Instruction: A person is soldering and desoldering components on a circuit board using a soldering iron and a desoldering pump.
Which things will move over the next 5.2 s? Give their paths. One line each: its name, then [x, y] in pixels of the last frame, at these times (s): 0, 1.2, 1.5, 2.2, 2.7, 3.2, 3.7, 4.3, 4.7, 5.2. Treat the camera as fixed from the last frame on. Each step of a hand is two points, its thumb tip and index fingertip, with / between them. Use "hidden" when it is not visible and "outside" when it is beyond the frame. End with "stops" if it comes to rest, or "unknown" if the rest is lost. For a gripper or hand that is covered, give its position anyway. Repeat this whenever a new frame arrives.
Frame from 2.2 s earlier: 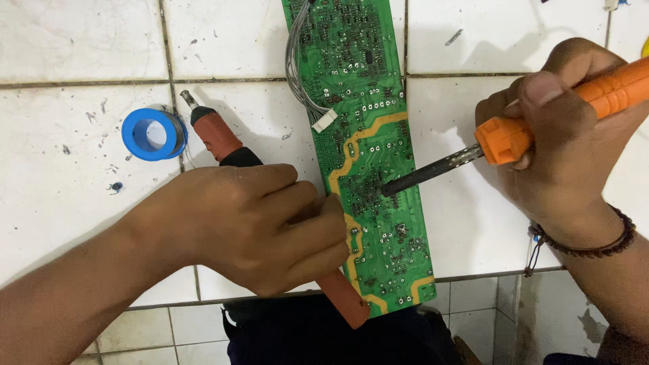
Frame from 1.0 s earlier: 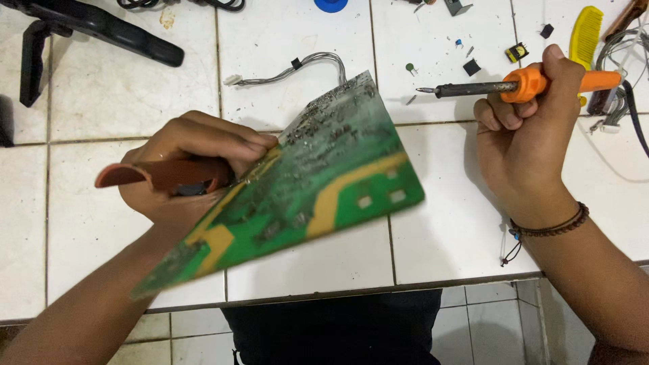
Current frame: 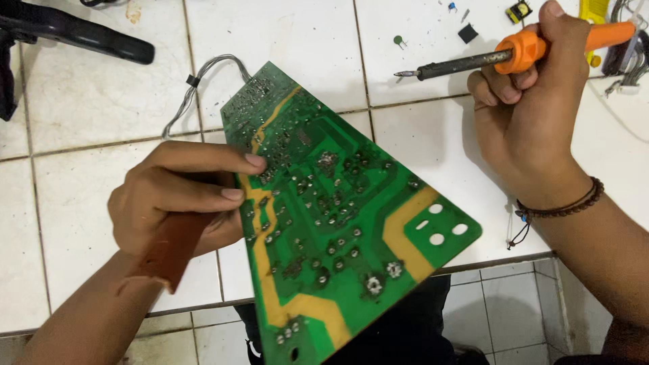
green circuit board: [319, 188] [333, 197] [330, 197] [321, 152] stops
orange soldering iron: [526, 51] [516, 58] [497, 65] [441, 121] [442, 119] [440, 120] [438, 118] [439, 121] [438, 120] [442, 126]
red desoldering pump: [182, 228] [274, 237] [276, 238] [274, 204] [274, 202] [273, 203] [273, 203] [245, 217] [195, 212] [192, 198]
left hand: [258, 214]/[232, 201] [312, 236]/[312, 235] [309, 236]/[313, 235] [316, 197]/[303, 212] [313, 193]/[297, 213] [312, 192]/[296, 214] [309, 187]/[292, 214] [261, 250]/[278, 228] [188, 198]/[236, 184] [212, 221]/[173, 170]
right hand: [550, 9]/[532, 65] [526, 28]/[528, 81] [502, 30]/[509, 81] [425, 95]/[460, 116] [428, 94]/[464, 114] [426, 95]/[453, 109] [424, 92]/[456, 111] [418, 98]/[446, 116] [424, 98]/[444, 113] [427, 108]/[448, 118]

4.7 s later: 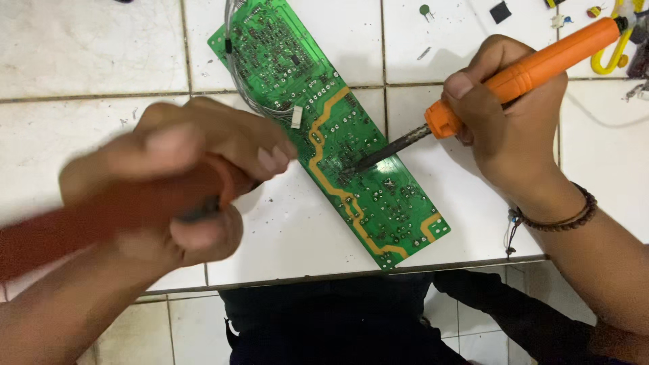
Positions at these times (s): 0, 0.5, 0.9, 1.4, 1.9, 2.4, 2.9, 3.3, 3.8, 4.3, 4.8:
orange soldering iron: [467, 106] [470, 114] [474, 114] [472, 113] [473, 112] [481, 108] [476, 105] [475, 107] [474, 108] [476, 107] [549, 70]
red desoldering pump: [198, 188] [195, 170] [189, 163] [191, 194] [284, 289] [287, 284] [298, 281] [306, 278] [309, 281] [322, 279] [297, 182]
left hand: [191, 169]/[247, 157] [221, 200]/[174, 131] [212, 194]/[160, 118] [118, 269]/[229, 175] [278, 355]/[279, 359] [303, 306]/[288, 315] [313, 301]/[284, 328] [317, 298]/[294, 330] [318, 308]/[298, 333] [335, 304]/[308, 319] [332, 227]/[325, 169]
right hand: [455, 80]/[476, 99] [456, 91]/[478, 106] [457, 88]/[484, 106] [452, 87]/[481, 108] [452, 84]/[477, 108] [461, 79]/[486, 102] [457, 78]/[485, 100] [455, 80]/[481, 105] [452, 81]/[481, 106] [455, 75]/[484, 104] [555, 29]/[575, 68]

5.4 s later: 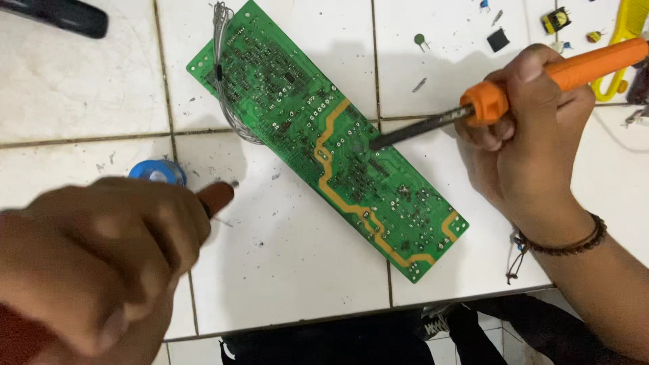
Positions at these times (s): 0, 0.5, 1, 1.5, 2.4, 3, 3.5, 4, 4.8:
green circuit board: [329, 144] [329, 144] [329, 144] [329, 144] [319, 153] [287, 195] [263, 191] stops
orange soldering iron: [502, 97] [491, 113] [489, 114] [483, 108] [480, 94] [419, 203] [430, 193] [415, 156] [400, 216]
red desoldering pump: [112, 264] [120, 225] [194, 141] [282, 160] [32, 184] stops
blue solder wire spool: [157, 178] [157, 178] [157, 178] [157, 178] [157, 178] [225, 224] [267, 240] [117, 316] [133, 291]
left hand: [59, 309]/[94, 328] [106, 209]/[128, 218] [250, 144]/[229, 123] [310, 174]/[306, 107] [139, 213]/[115, 99] [252, 267]/[254, 222] [286, 280]/[304, 247] [179, 280]/[163, 290] [189, 270]/[172, 283]
right hand: [526, 60]/[510, 91] [489, 83]/[509, 105] [490, 81]/[515, 107] [482, 80]/[507, 105] [502, 125]/[492, 84] [407, 229]/[409, 232] [379, 245]/[420, 269] [522, 248]/[435, 160] [409, 191]/[433, 202]

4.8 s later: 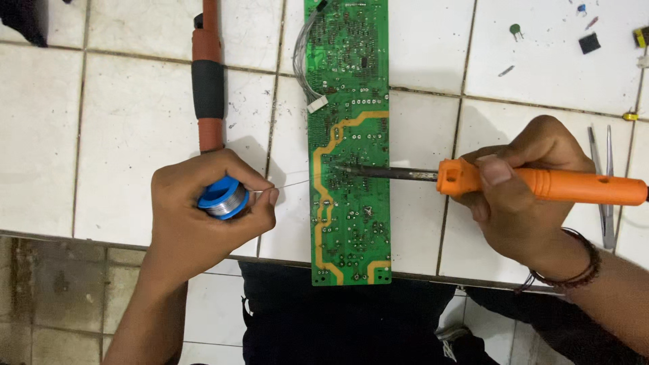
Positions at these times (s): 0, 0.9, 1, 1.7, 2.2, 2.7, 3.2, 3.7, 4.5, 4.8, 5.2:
blue solder wire spool: [224, 198] [227, 194] [228, 195] [234, 195] [237, 195] [242, 195] [248, 194] [251, 194] [257, 194] [257, 197] [265, 195]
left hand: [273, 192]/[260, 197] [273, 191]/[263, 196] [274, 192]/[265, 196] [277, 191]/[271, 196] [283, 192]/[273, 196] [290, 191]/[280, 197] [295, 192]/[284, 193] [298, 193]/[288, 194] [301, 189]/[290, 194] [302, 191]/[293, 196] [307, 191]/[299, 195]
right hand: [492, 156]/[514, 168] [492, 160]/[514, 173] [490, 159]/[515, 174] [487, 160]/[510, 176] [486, 161]/[509, 174] [485, 160]/[503, 177] [487, 159]/[507, 173] [490, 154]/[512, 170] [484, 152]/[508, 168] [485, 151]/[510, 164] [485, 152]/[509, 170]

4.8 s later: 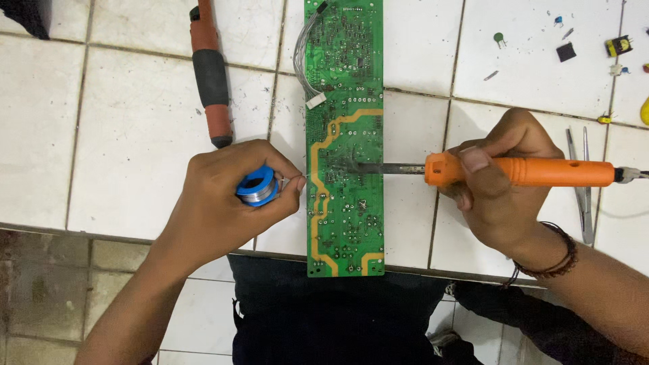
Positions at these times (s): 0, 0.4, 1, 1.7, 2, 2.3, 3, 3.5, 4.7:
blue solder wire spool: [257, 187] [263, 185] [272, 187] stops
left hand: [301, 182]/[292, 186] [306, 182]/[298, 185] [311, 180]/[302, 180] [311, 179]/[303, 181] [310, 178]/[302, 180] [309, 179]/[303, 180] [308, 178]/[302, 180] [311, 177]/[305, 181] [310, 173]/[302, 172]

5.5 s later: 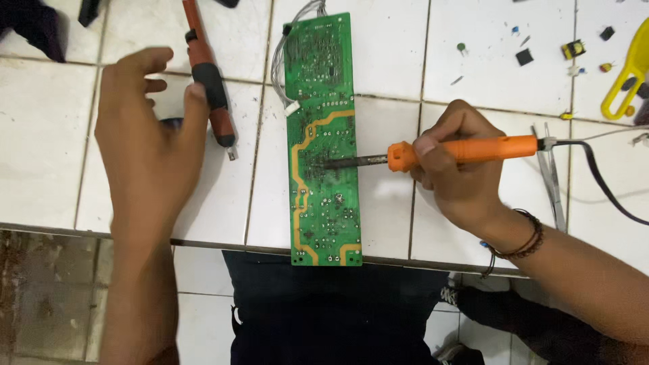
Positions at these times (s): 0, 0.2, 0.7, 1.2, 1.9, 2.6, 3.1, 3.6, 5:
red desoldering pump: [204, 69] [202, 68] [107, 68] [114, 150] [163, 186] [194, 192] [192, 192] [192, 191] [203, 193]
left hand: [191, 87]/[169, 54] [223, 69]/[190, 58] [53, 56]/[101, 6] [121, 158]/[85, 114] [170, 199]/[133, 156] [202, 200]/[183, 177] [204, 197]/[177, 179] [204, 195]/[174, 177] [218, 197]/[189, 178]
right hand: [425, 137]/[439, 148] [424, 139]/[436, 149] [416, 143]/[425, 153] [414, 145]/[425, 156] [412, 147]/[420, 156] [418, 141]/[428, 153] [421, 139]/[436, 153] [419, 131]/[438, 147] [421, 126]/[438, 144]

